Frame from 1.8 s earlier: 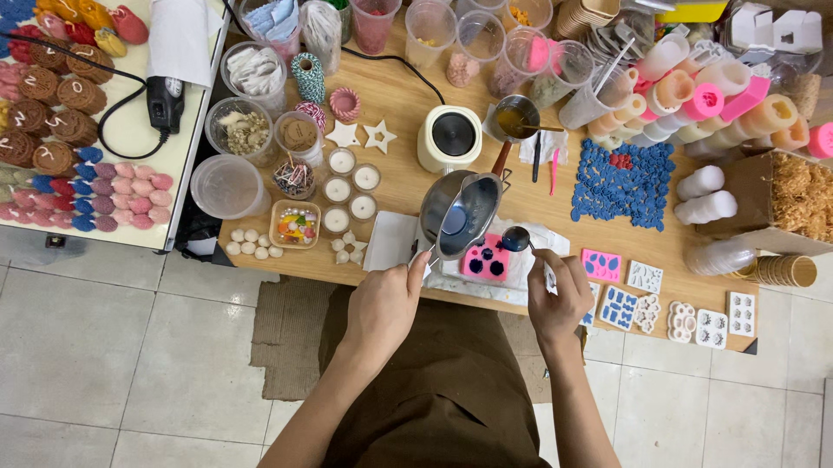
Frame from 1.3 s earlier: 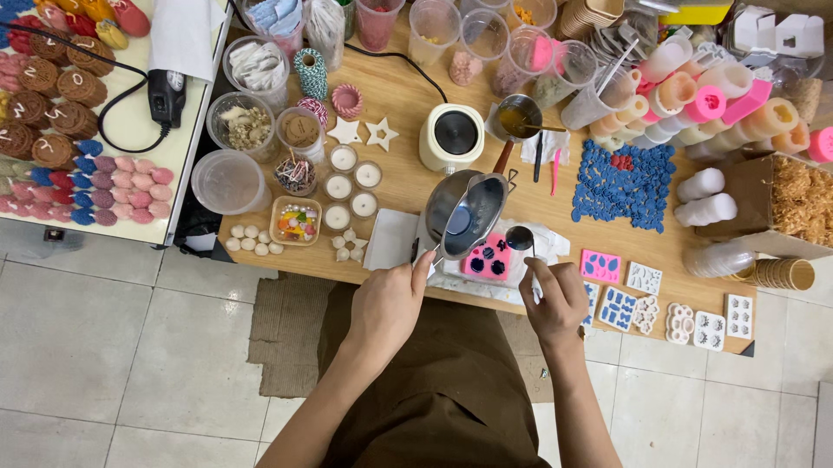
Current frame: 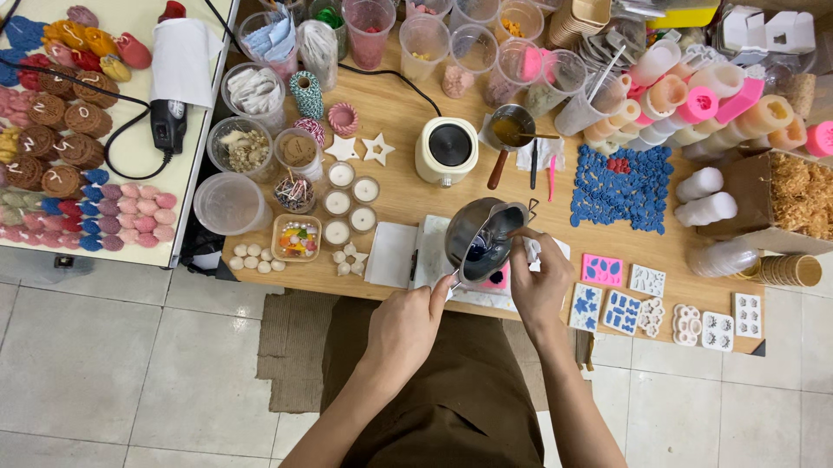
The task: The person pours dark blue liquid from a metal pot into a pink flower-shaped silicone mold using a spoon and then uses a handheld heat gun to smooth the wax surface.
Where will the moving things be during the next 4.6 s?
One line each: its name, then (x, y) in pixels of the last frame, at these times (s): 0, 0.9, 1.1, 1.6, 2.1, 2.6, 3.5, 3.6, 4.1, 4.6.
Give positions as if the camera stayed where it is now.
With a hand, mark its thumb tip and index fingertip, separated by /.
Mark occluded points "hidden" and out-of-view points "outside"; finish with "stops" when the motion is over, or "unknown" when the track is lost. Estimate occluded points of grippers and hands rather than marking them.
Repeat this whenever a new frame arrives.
steel melting pot: (483, 238) (476, 232) (465, 227) (460, 223) (461, 223) (467, 227) (483, 238) (483, 238) (468, 230) (458, 227)
small metal spoon: (496, 242) (521, 243) (526, 248) (524, 249) (520, 253) (526, 243) (500, 246) (502, 242) (523, 246) (523, 251)
left hand: (452, 282)/(429, 317) (441, 274)/(423, 311) (432, 268)/(415, 305) (429, 266)/(411, 303) (429, 266)/(412, 303) (435, 269)/(417, 308) (451, 281)/(427, 318) (450, 280)/(427, 318) (434, 273)/(415, 309) (426, 269)/(409, 308)
right hand: (519, 239)/(516, 235) (560, 240)/(553, 237) (562, 247)/(554, 243) (541, 261)/(540, 253) (524, 271)/(523, 264) (568, 251)/(560, 246) (533, 240)/(527, 237) (537, 239)/(532, 236) (561, 246)/(554, 241) (548, 256)/(545, 251)

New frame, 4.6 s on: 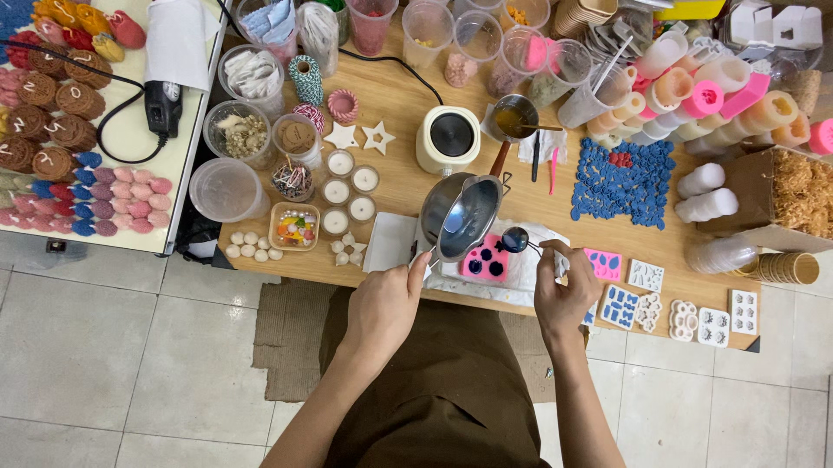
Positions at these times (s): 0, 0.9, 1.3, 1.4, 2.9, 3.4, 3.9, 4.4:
steel melting pot: (461, 217) (463, 216) (462, 214) (462, 214) (484, 228) (472, 221) (454, 211) (455, 213)
small metal spoon: (526, 243) (523, 243) (520, 244) (520, 244) (491, 238) (522, 230) (525, 244) (519, 244)
left hand: (427, 259)/(409, 298) (429, 257)/(411, 296) (429, 258)/(410, 297) (429, 258)/(410, 297) (449, 271)/(427, 306) (438, 263)/(418, 302) (421, 254)/(403, 294) (422, 257)/(406, 298)
right hand: (551, 249)/(547, 244) (535, 254)/(535, 246) (525, 265)/(524, 255) (524, 265)/(522, 256) (501, 247)/(501, 235) (565, 230)/(556, 227) (548, 257)/(546, 249) (528, 264)/(526, 255)

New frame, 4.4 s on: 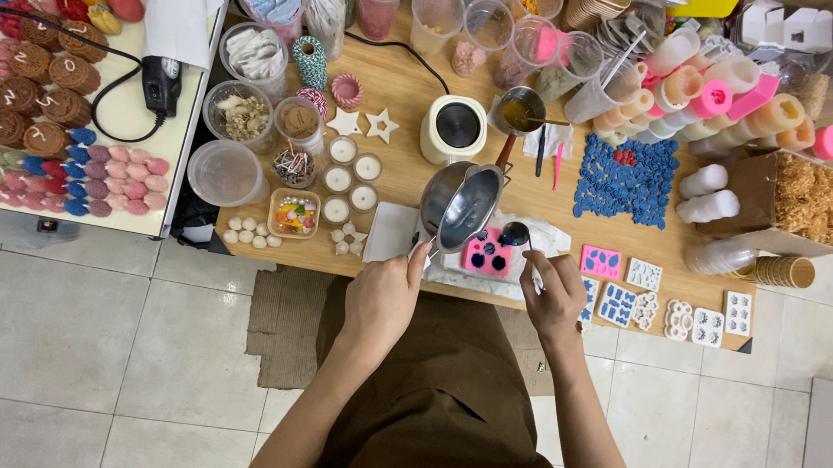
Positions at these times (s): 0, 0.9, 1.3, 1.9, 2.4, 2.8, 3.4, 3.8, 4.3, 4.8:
steel melting pot: (461, 205) (459, 204) (445, 204) (444, 202) (442, 202) (442, 201) (443, 202) stops
small metal spoon: (523, 239) (523, 239) (498, 245) (495, 244) (492, 244) (489, 245) (487, 248) (487, 247) (487, 247) (499, 239)
right hand: (532, 260)/(531, 251) (560, 249)/(554, 244) (518, 263)/(516, 256) (507, 270)/(503, 262) (502, 272)/(499, 264) (492, 278)/(487, 271) (501, 278)/(482, 273) (499, 279)/(481, 275) (494, 288)/(478, 277) (513, 265)/(512, 258)

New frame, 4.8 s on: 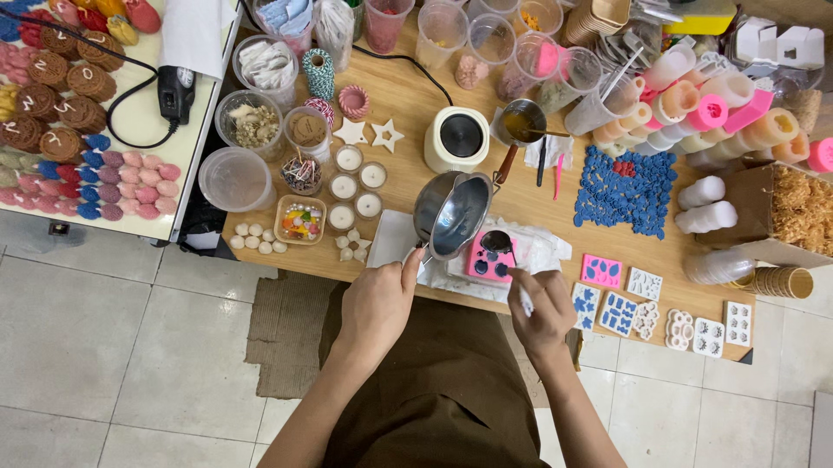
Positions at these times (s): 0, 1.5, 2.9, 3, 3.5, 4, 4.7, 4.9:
steel melting pot: (453, 213) (443, 209) (445, 207) (445, 207) (445, 207) (449, 215) (473, 222) (470, 222)
small metal spoon: (502, 247) (493, 251) (484, 256) (484, 256) (489, 256) (503, 242) (480, 244) (496, 229)
left hand: (421, 255)/(401, 297) (412, 252)/(393, 292) (413, 251)/(395, 289) (414, 251)/(396, 290) (414, 254)/(394, 292) (416, 257)/(396, 294) (431, 277)/(411, 301) (427, 275)/(408, 300)
right hand: (516, 273)/(515, 266) (505, 288)/(501, 274) (494, 302)/(478, 286) (494, 302)/(479, 288) (499, 300)/(485, 287) (528, 274)/(528, 265) (509, 240)/(495, 240) (524, 237)/(518, 227)

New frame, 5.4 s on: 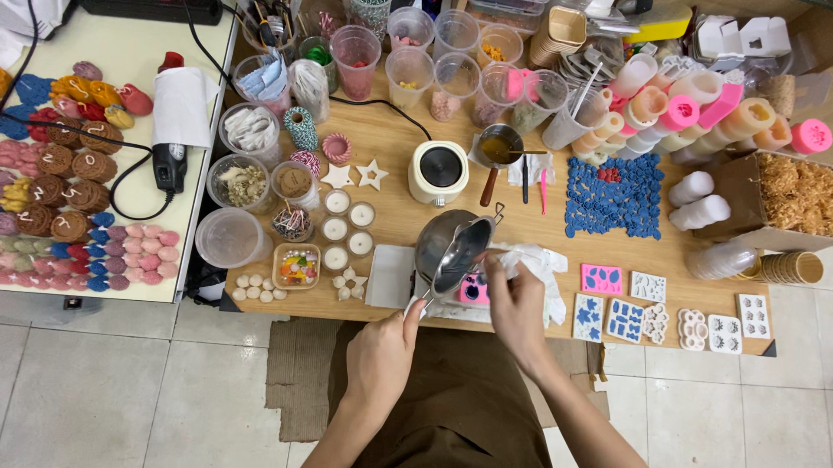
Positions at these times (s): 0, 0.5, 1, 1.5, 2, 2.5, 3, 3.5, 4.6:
steel melting pot: (454, 251) (457, 253) (460, 250) (441, 248) (433, 241) (452, 248) (434, 245) (439, 273) (457, 284)
small metal spoon: (466, 266) (458, 272) (450, 263) (449, 251) (459, 221) (448, 233) (409, 238) (436, 282) (430, 274)
left hand: (421, 307)/(406, 334) (414, 310)/(410, 337) (411, 315)/(419, 334) (414, 314)/(417, 333) (389, 306)/(411, 345) (391, 301)/(396, 354) (372, 296)/(364, 357) (350, 300)/(331, 351) (378, 311)/(347, 366)
right hand: (491, 261)/(477, 263) (482, 274)/(475, 267) (475, 278)/(478, 263) (481, 238)/(466, 243) (521, 214)/(499, 219) (463, 255)/(464, 230) (435, 272)/(430, 246) (476, 320)/(461, 289) (459, 327)/(446, 287)

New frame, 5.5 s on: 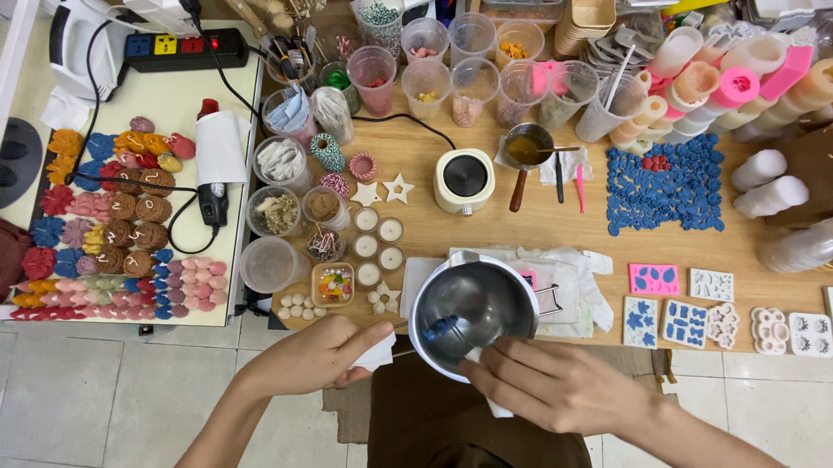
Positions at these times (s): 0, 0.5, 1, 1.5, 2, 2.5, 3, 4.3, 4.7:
steel melting pot: (472, 316) (489, 286) (466, 218) (471, 160) (477, 167) (473, 166) (480, 164) stops
small metal spoon: (454, 333) (481, 296) (530, 203) (515, 150) (495, 176) (484, 174) (496, 174) stops
slim pink craft tool: (579, 189) (579, 189) (579, 189) (579, 189) (579, 189) (579, 189) (590, 185) (546, 281) (547, 284)
left hand: (388, 328)/(350, 374) (437, 339)/(425, 365) (420, 276)/(432, 321) (446, 199)/(456, 233) (449, 204)/(459, 224) (440, 208)/(438, 228) (416, 257)/(412, 260) (506, 318)/(498, 283) (507, 320)/(501, 285)
right hand: (503, 380)/(470, 358) (504, 308)/(500, 297) (596, 202)/(567, 198) (555, 134)/(540, 138) (513, 161)/(510, 169) (491, 175)/(511, 159) (590, 191)/(607, 186) (539, 288)/(537, 279) (539, 289)/(537, 282)

